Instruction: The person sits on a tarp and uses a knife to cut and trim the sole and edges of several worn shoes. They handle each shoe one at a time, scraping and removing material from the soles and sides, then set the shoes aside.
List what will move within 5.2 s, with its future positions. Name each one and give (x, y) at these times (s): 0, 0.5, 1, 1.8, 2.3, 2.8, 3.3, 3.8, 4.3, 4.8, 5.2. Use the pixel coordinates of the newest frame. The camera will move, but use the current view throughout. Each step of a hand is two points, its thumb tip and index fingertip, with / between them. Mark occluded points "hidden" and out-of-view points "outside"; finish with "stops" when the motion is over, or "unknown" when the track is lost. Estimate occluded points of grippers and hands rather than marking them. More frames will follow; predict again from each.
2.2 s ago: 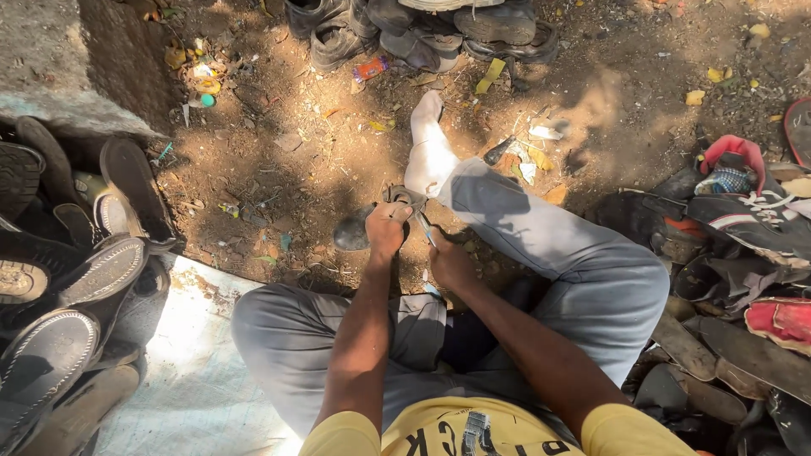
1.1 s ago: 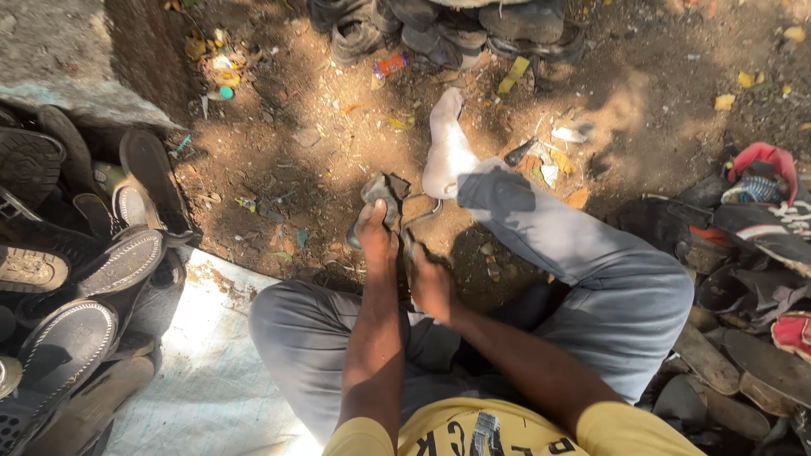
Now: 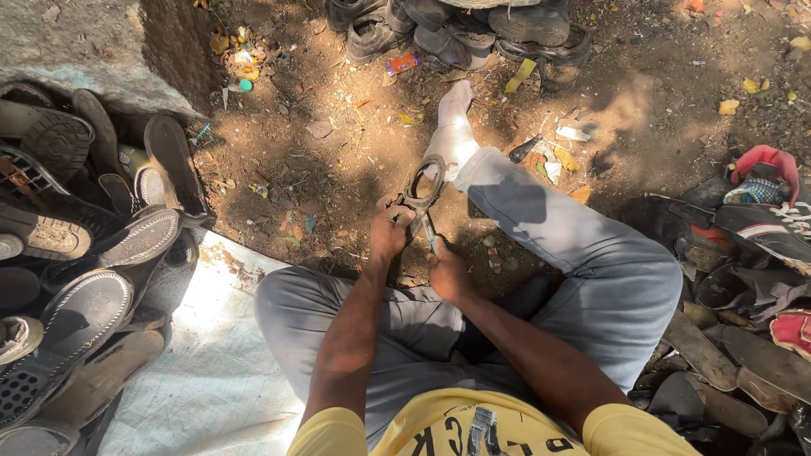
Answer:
knife with blue-banded handle: (430, 232) (416, 264) (400, 284) (406, 181) (687, 154) (456, 209) (418, 223) (402, 227) (397, 232) (437, 232) (440, 246)
worn dark brown shoe: (413, 200) (412, 193) (406, 196) (381, 203) (380, 195) (390, 198) (387, 202) (375, 201) (354, 209) (349, 219) (384, 232)
left hand: (412, 214)/(410, 212) (410, 211)/(408, 206) (390, 201)/(400, 198) (363, 208)/(367, 216) (380, 207)/(379, 186) (392, 211)/(389, 218) (395, 214)/(388, 209) (378, 210)/(371, 203) (372, 204)/(364, 211) (338, 196)/(335, 201) (430, 221)/(399, 198)
right hand: (433, 259)/(435, 246) (421, 282)/(423, 262) (398, 310)/(400, 291) (416, 220)/(424, 204) (607, 205)/(615, 197) (471, 241)/(478, 237) (419, 234)/(424, 223) (405, 238)/(407, 238) (400, 237)/(403, 247) (449, 261)/(451, 246) (450, 265)/(450, 250)

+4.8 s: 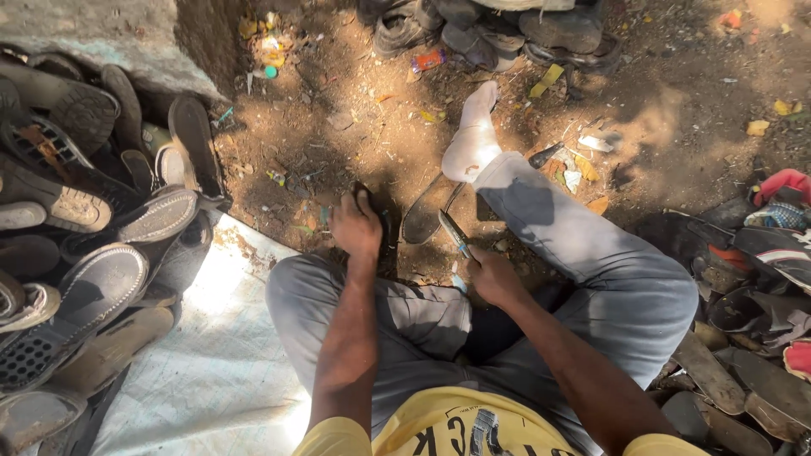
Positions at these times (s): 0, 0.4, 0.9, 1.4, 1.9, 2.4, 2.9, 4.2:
knife with blue-banded handle: (455, 234) (457, 249) (447, 232) (457, 240) (461, 224) (465, 207) (438, 201) (415, 86)
worn dark brown shoe: (367, 215) (401, 230) (401, 222) (433, 151) hidden hidden hidden outside
detached dark shoe sole: hidden hidden hidden hidden (434, 212) (394, 205) (139, 151) hidden
dusty black leather shoe: (561, 28) (561, 28) (561, 28) (561, 28) (561, 28) (561, 28) hidden (451, 39)
left hand: (361, 191)/(356, 196) (450, 223)/(420, 198) (401, 217)/(390, 219) (492, 170)/(489, 151) (495, 207)/(484, 202) (361, 201)/(364, 201) (198, 176)/(200, 173) (412, 182)/(406, 182)
right hand: (464, 264)/(467, 250) (466, 269)/(466, 254) (464, 253)/(464, 236) (470, 259)/(470, 243) (468, 258)/(469, 250) (472, 234)/(473, 220) (452, 229)/(450, 218) (448, 93)/(445, 76)

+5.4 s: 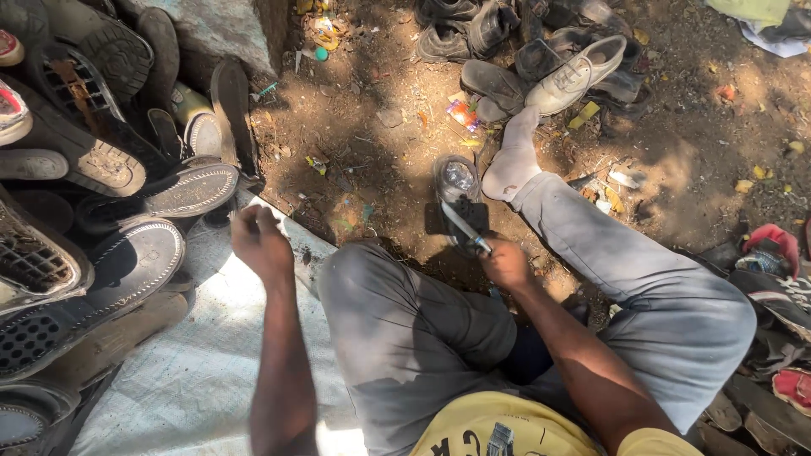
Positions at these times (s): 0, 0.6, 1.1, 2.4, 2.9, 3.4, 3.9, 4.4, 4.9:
knife with blue-banded handle: (466, 229) (466, 190) (442, 159) (461, 151) (474, 162) (446, 134) (464, 151) (470, 173) (464, 171)
dusty black leather shoe: (461, 200) (449, 205) (441, 171) (453, 157) (436, 173) (436, 169) (457, 171) (430, 176) (430, 176)
blue-grey insole: (459, 177) (449, 180) hidden hidden (423, 174) (419, 164) (422, 151) (365, 103) outside
left hand: (268, 212)/(265, 212) (297, 313)/(286, 288) (266, 289)/(266, 283) (431, 144)/(432, 136) (421, 162)/(411, 163) (410, 198)/(409, 167) (417, 151)/(422, 147) (355, 98)/(355, 90) outside
right hand: (481, 249)/(480, 238) (438, 219)/(468, 195) (441, 188)/(453, 179) (453, 174)/(464, 165) (451, 184)/(456, 174) (432, 153)/(438, 150) (442, 166)/(442, 167) (447, 192)/(447, 188) (441, 186)/(439, 185)

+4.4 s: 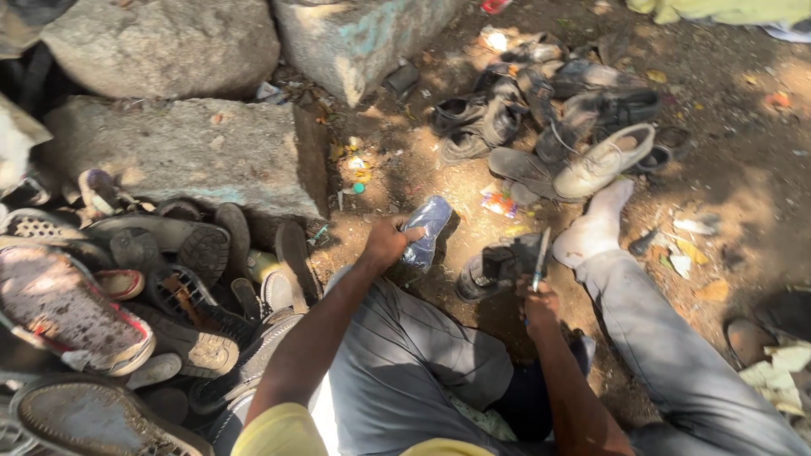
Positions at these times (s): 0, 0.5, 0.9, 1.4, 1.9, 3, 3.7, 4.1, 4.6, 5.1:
knife with blue-banded handle: (540, 261) (534, 260) (539, 250) (553, 263) (535, 274) (522, 279) (522, 288) (517, 291) (508, 313) (521, 314)
dusty black leather shoe: (501, 267) (501, 267) (507, 258) (527, 257) (524, 253) (512, 251) (514, 252) (518, 250) (525, 252) (534, 264)
blue-grey insole: (426, 231) (336, 119) hidden hidden hidden hidden hidden hidden hidden hidden
left hand: (416, 229)/(414, 221) (338, 115)/(346, 119) (494, 291)/(490, 280) (517, 276)/(513, 265) (509, 282)/(511, 280) (508, 282)/(505, 277) (516, 274)/(512, 272) (514, 276)/(517, 273) (520, 277)/(525, 275) (531, 279)/(539, 279)
right hand: (521, 285)/(520, 280) (514, 280)/(512, 279) (529, 271)/(525, 274) (560, 289)/(565, 287) (549, 308)/(552, 288) (530, 316)/(535, 301) (521, 305)/(524, 301) (515, 301)/(515, 305) (504, 327)/(506, 327) (512, 321)/(512, 324)

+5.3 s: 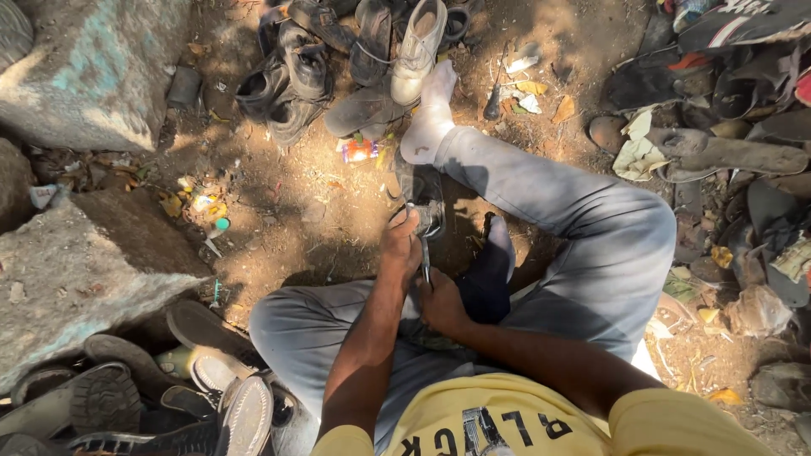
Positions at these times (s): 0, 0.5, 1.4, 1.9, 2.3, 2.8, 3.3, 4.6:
knife with blue-banded handle: (426, 260) (422, 248) (432, 201) (434, 202) (424, 201) (423, 213) (426, 202) (410, 230)
dusty black leather shoe: (419, 193) (420, 203) (384, 186) (384, 184) (385, 180) (388, 183) (379, 186) (387, 181)
left hand: (415, 212)/(422, 207) (406, 235)/(415, 217) (418, 192)/(411, 187) (418, 180)/(414, 184) (414, 176)/(416, 177) (395, 168)/(395, 166) (409, 186)/(399, 171) (386, 190)/(366, 180)
right hand: (422, 273)/(420, 275) (421, 263)/(419, 267) (437, 211)/(440, 204) (438, 213)/(439, 206) (428, 214)/(431, 212) (428, 229)/(430, 224) (433, 218)/(437, 211) (417, 243)/(419, 233)

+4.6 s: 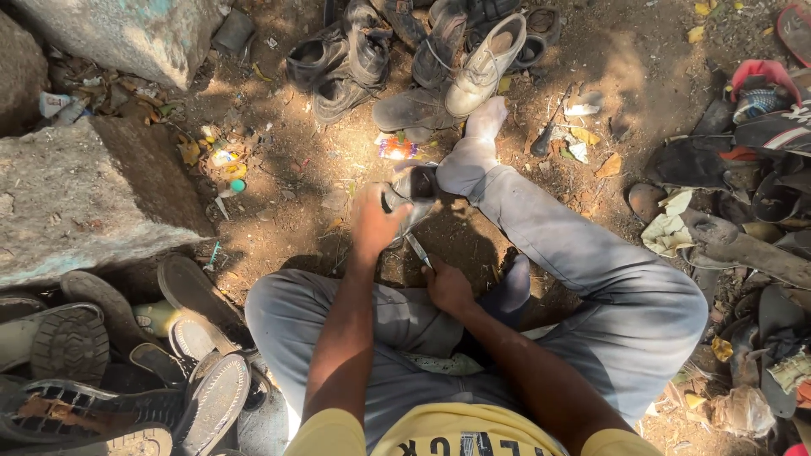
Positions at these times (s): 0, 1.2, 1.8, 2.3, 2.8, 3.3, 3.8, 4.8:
knife with blue-banded handle: (419, 251) (423, 227) (406, 269) (414, 256) (423, 241) (425, 239) (414, 217) (392, 177)
dusty black leather shoe: (408, 198) (404, 179) (407, 188) (409, 190) (375, 193) (401, 205) (397, 203) (382, 207)
left hand: (405, 207)/(387, 193) (407, 196)/(396, 208) (397, 191)/(396, 201) (401, 191)/(403, 205) (365, 204)/(372, 214) (399, 194)/(375, 195) (384, 179)/(371, 172) (375, 194)/(373, 185)
right hand: (424, 267)/(428, 256) (430, 250)/(433, 247) (416, 290)/(417, 284) (433, 311)/(436, 306) (442, 271)/(447, 248) (437, 267)/(434, 266) (441, 251)/(442, 244) (405, 202)/(403, 187)

